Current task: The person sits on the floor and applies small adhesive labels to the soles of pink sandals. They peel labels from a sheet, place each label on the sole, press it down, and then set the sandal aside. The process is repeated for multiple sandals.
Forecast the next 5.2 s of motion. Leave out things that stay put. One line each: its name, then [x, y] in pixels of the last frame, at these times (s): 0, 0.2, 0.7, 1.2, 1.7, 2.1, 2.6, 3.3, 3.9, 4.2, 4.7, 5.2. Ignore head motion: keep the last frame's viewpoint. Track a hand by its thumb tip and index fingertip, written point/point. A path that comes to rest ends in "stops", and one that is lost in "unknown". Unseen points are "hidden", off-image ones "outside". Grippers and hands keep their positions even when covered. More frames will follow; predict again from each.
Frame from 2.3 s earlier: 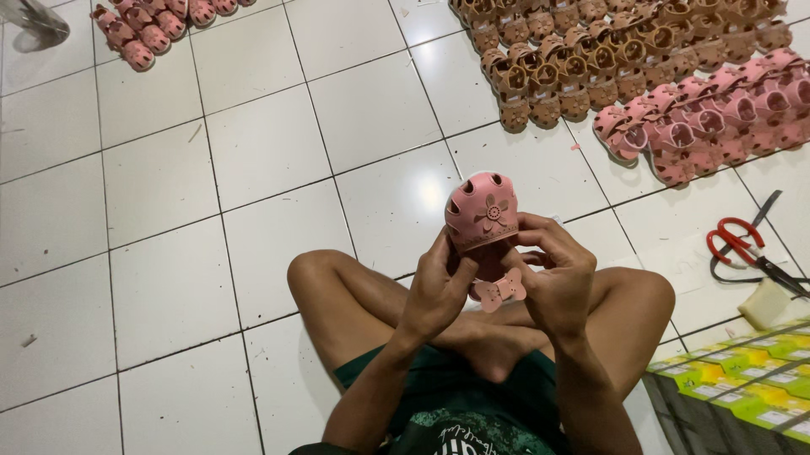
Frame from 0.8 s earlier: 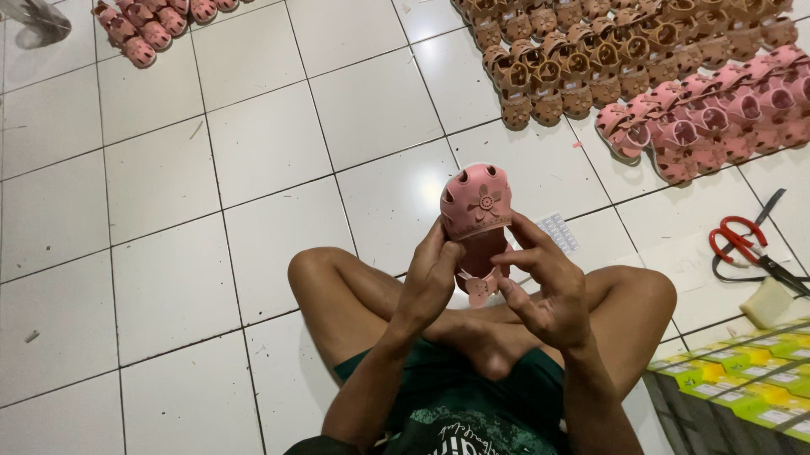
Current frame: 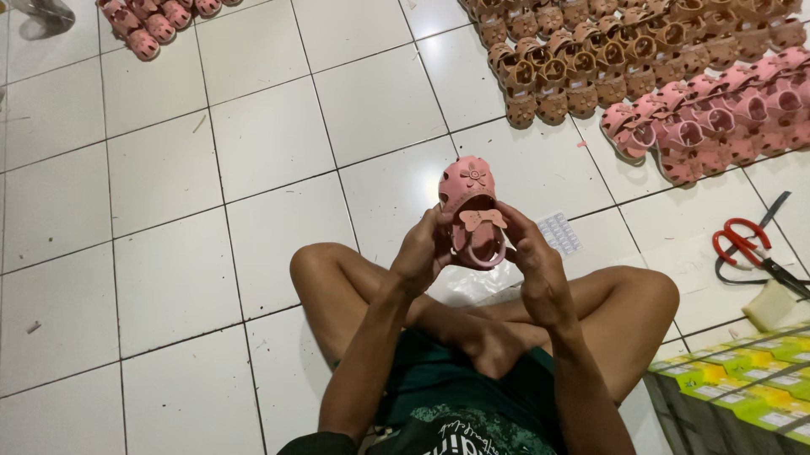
pink sandal with bow: [472, 212] [470, 213] [460, 235] [487, 264] [483, 265] [485, 258] [493, 253] [482, 237] [477, 241] [485, 247] [464, 236] [479, 246]
left hand: [442, 210]/[470, 205] [442, 212]/[463, 209] [442, 226]/[459, 222] [471, 269]/[479, 255] [472, 264]/[472, 246] [473, 262]/[473, 239] [484, 271]/[481, 233] [475, 257]/[470, 227] [467, 247]/[462, 227] [470, 257]/[466, 233] [439, 233]/[457, 224] [456, 237]/[456, 223]
right hand: [528, 240]/[502, 207] [527, 236]/[504, 205] [512, 247]/[504, 258] [507, 258]/[505, 244] [496, 260]/[499, 243] [499, 258]/[503, 237] [512, 251]/[505, 235] [501, 265]/[513, 232] [483, 273]/[493, 255] [477, 263]/[478, 264] [494, 263]/[514, 249] [492, 269]/[510, 242]

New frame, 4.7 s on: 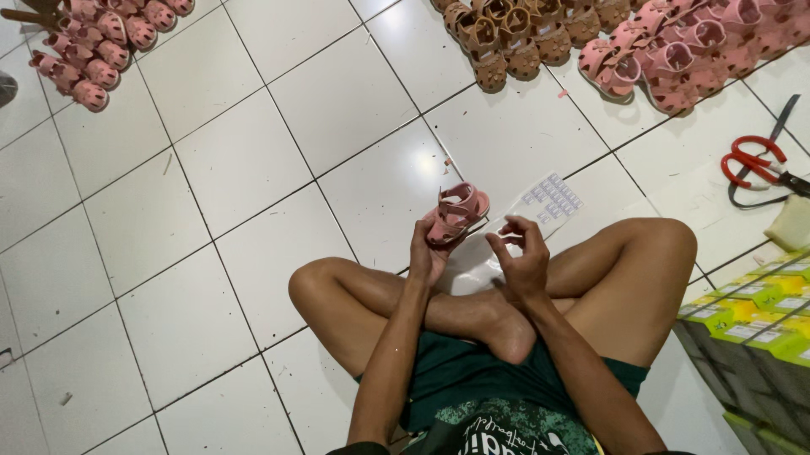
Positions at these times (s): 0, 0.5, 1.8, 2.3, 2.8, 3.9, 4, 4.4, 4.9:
pink sandal with bow: [456, 215] [473, 222] [437, 222] [480, 231] [495, 218] [492, 202] [489, 199] [492, 196] [597, 173]
left hand: [429, 218]/[446, 204] [447, 219]/[445, 202] [395, 203]/[442, 203] [434, 221]/[450, 222] [498, 227]/[484, 211] [456, 230]/[462, 204] [449, 228]/[459, 204] [453, 223]/[456, 196] [587, 224]/[582, 186]
right hand: [490, 237]/[508, 218] [490, 243]/[503, 212] [497, 227]/[482, 227] [493, 219]/[504, 184] [506, 229]/[537, 201] [537, 183]/[519, 161] [532, 186]/[519, 160] [525, 201]/[532, 162] [601, 209]/[647, 193]

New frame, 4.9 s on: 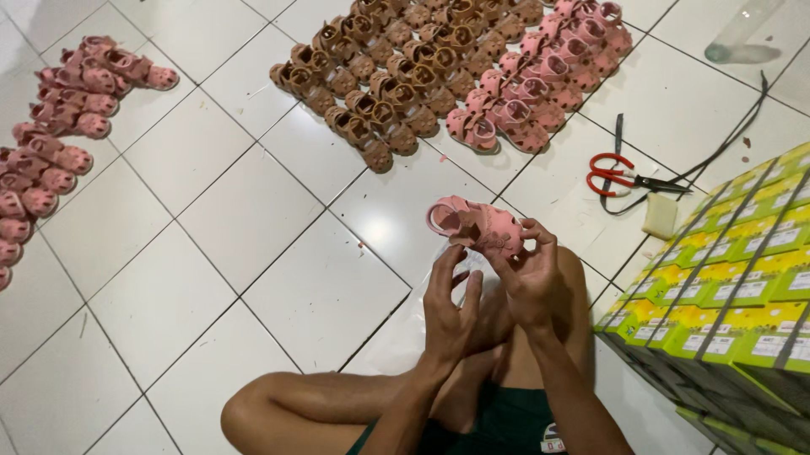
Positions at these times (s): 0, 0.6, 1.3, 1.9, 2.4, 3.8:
pink sandal with bow: [476, 226] [473, 210] [478, 200] [471, 206] [474, 210] [484, 206]
left hand: [477, 276]/[462, 245] [480, 225]/[473, 223] [491, 216]/[479, 203] [478, 217]/[476, 208] [473, 214]/[473, 213] [483, 245]/[486, 220]
right hand: [490, 256]/[521, 232] [507, 234]/[535, 215] [497, 228]/[507, 207] [490, 238]/[504, 214] [491, 238]/[506, 213] [518, 219]/[517, 206]

